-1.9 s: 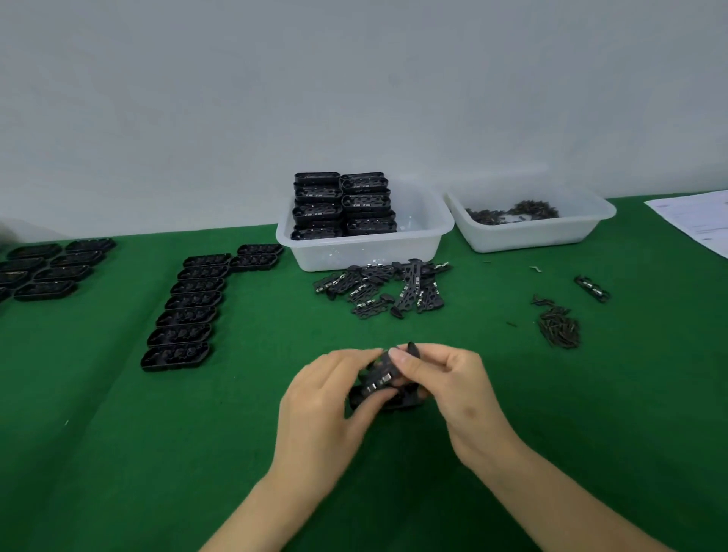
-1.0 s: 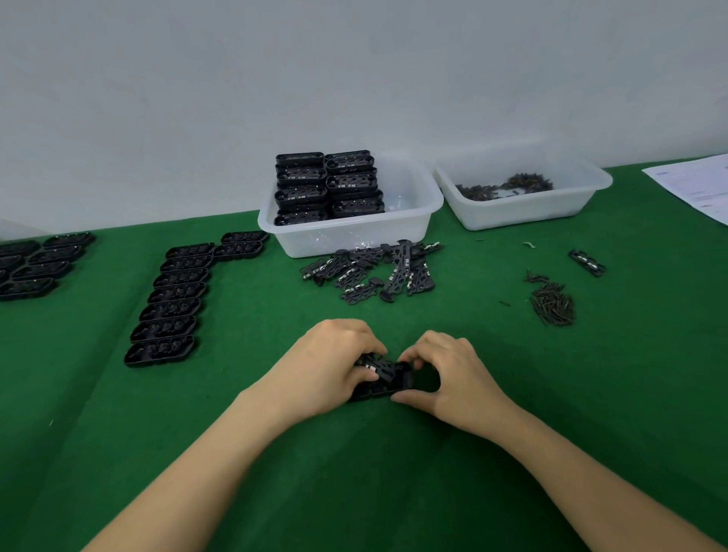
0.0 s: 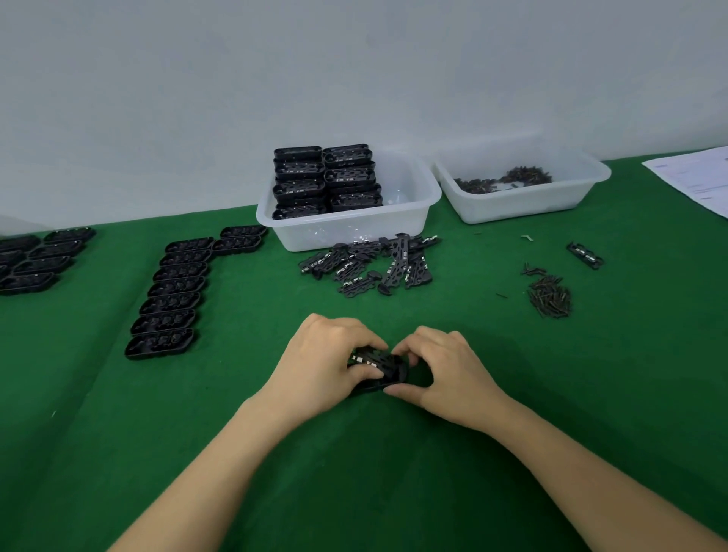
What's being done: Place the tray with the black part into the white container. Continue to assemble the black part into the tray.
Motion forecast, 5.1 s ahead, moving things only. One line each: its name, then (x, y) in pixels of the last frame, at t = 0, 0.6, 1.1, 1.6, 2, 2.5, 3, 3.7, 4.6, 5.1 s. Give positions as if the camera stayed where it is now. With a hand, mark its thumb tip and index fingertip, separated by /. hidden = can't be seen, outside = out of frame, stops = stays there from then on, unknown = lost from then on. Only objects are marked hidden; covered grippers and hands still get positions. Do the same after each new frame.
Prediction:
black oblong plastic tray: (374, 376) (372, 375) (366, 374) (362, 379) (362, 380) (358, 376) (364, 372) (372, 371) (375, 364) (370, 372)
black insert with metal contacts: (374, 364) (371, 373) (367, 371) (364, 377) (365, 378) (355, 377) (360, 375) (365, 375) (365, 370) (355, 368)
left hand: (384, 373)/(386, 348) (382, 389)/(377, 363) (360, 394)/(367, 376) (357, 401)/(367, 379) (358, 402)/(366, 379) (354, 398)/(356, 379) (355, 397)/(357, 379) (352, 395)/(358, 377) (350, 388)/(355, 374) (352, 381)/(340, 362)
right hand: (378, 387)/(389, 358) (381, 386)/(393, 362) (382, 379)/(390, 358) (459, 271)/(464, 270) (501, 291)/(502, 288) (365, 375)/(366, 374) (378, 369)/(382, 370) (383, 378)/(385, 355) (371, 380)/(379, 353) (365, 383)/(362, 351)

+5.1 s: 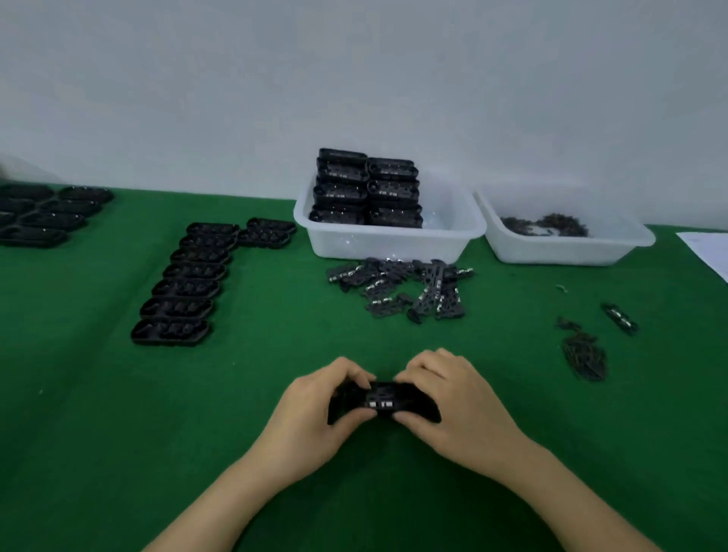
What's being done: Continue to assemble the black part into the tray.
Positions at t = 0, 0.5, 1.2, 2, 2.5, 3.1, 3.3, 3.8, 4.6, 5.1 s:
black oblong plastic tray: (381, 398) hidden hidden (389, 156) stops
black oblong plastic tray: (171, 332) (171, 332) (171, 332) (177, 334) (205, 339) (400, 403) (397, 405) stops
black insert with metal contacts: (389, 306) (389, 306) (389, 306) (389, 306) (389, 306) (389, 306) (386, 310) (376, 323) (388, 376) (398, 394)

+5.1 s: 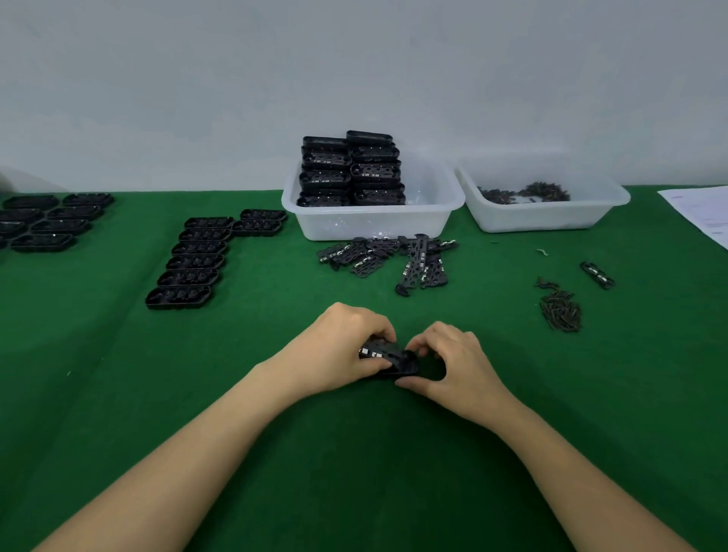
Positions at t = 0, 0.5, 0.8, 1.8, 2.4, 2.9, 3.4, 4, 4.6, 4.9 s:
left hand: (390, 360)/(396, 341) (397, 354)/(403, 342) (405, 356)/(405, 341) (362, 384)/(370, 361) (362, 390)/(374, 362) (376, 384)/(374, 360) (375, 378)/(376, 361) (392, 360)/(386, 330) (395, 349)/(387, 336) (385, 345)/(380, 337)
right hand: (392, 379)/(403, 350) (391, 380)/(404, 350) (390, 375)/(404, 350) (391, 377)/(404, 353) (392, 378)/(403, 355) (552, 274)/(549, 278) (554, 282)/(552, 282) (478, 298)/(482, 287) (382, 345)/(376, 347) (414, 323)/(414, 321)

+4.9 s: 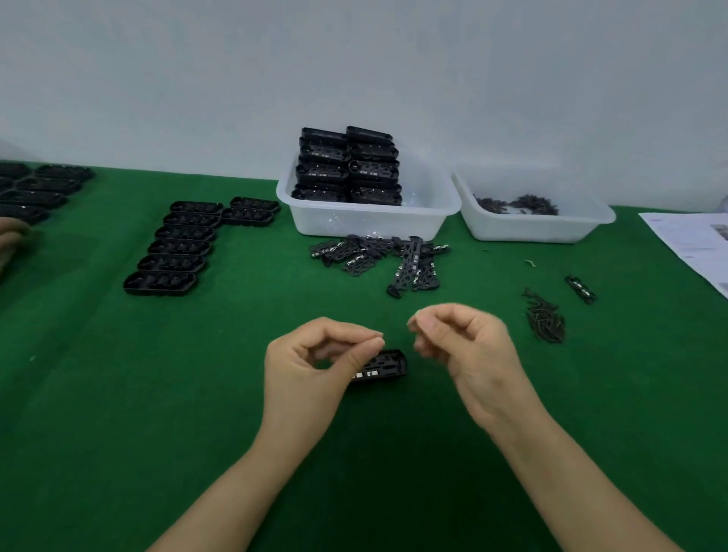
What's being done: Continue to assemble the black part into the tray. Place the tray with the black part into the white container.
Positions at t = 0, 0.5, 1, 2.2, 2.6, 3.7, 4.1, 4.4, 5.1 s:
black oblong plastic tray: (371, 366) (371, 366) (384, 368) (371, 367) (374, 370) hidden hidden (368, 143) (368, 143)
black insert with metal contacts: (372, 366) (372, 366) (384, 368) (370, 367) (372, 370) hidden hidden (368, 143) (368, 143)
black oblong plastic tray: (160, 282) (160, 282) (160, 282) (160, 282) (160, 282) (160, 282) (160, 282) (160, 282) (212, 305)
left hand: (382, 347)/(377, 338) (369, 363)/(364, 356) (388, 368)/(387, 365) (367, 385)/(363, 349) (367, 388)/(365, 352) unknown
right hand: (410, 325)/(410, 324) (466, 306)/(481, 298) (372, 380)/(384, 348) (375, 379)/(383, 352) (381, 371)/(384, 361) unknown

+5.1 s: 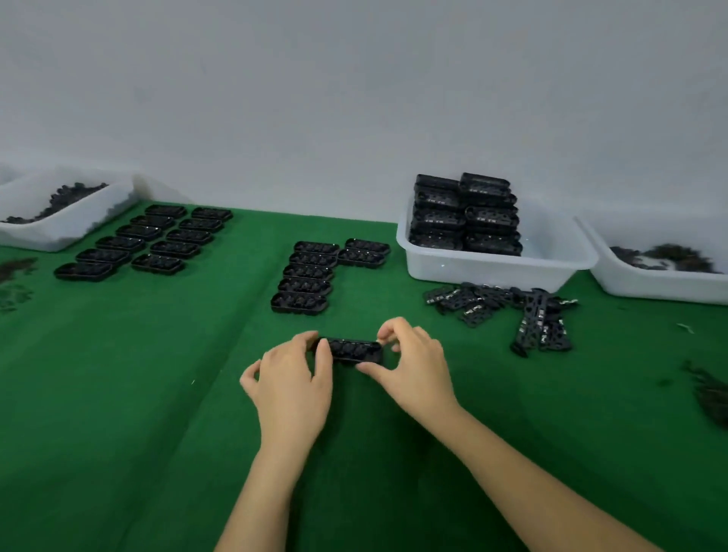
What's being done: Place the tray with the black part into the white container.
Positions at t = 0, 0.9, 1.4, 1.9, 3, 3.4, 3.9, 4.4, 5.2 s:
black oblong plastic tray: (348, 352) (580, 456) (580, 456) (541, 454) (536, 448) (531, 446) (526, 440) (514, 435) (513, 437)
black insert with metal contacts: hidden hidden (551, 410) (511, 421) (506, 429) (504, 431) (500, 428) (495, 422) (493, 419)
left hand: (321, 337)/(315, 328) (489, 311)/(476, 298) (570, 437)/(551, 407) (519, 436)/(524, 404) (520, 452)/(520, 422) (487, 454)/(493, 434) (486, 455)/(496, 433) (477, 447)/(485, 430) (476, 437)/(484, 423)
right hand: (354, 361)/(377, 336) (544, 417)/(544, 400) (558, 400)/(572, 393) (512, 453)/(519, 408) (512, 449)/(520, 418) (513, 453)/(520, 420) (660, 377)/(650, 364) (534, 403)/(536, 405) (505, 420)/(523, 405)

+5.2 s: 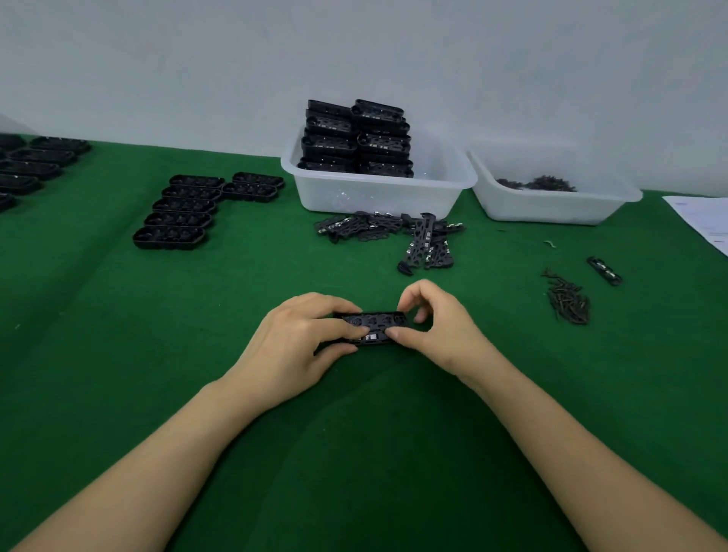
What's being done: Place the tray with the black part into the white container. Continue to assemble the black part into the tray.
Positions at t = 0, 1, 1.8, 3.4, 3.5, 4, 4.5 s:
black oblong plastic tray: (367, 329) (355, 249) hidden (335, 116) stops
black insert with metal contacts: (370, 329) (356, 254) hidden (335, 116) stops
black oblong plastic tray: (169, 238) (169, 238) hidden hidden (255, 283) (372, 329) (374, 326)
black insert with metal contacts: (439, 253) (439, 253) (439, 253) (439, 253) (439, 253) (425, 260) (407, 270)
left hand: (353, 348)/(361, 333) (347, 271)/(352, 257) unknown
right hand: (383, 330)/(397, 311) (425, 294)/(424, 302) unknown

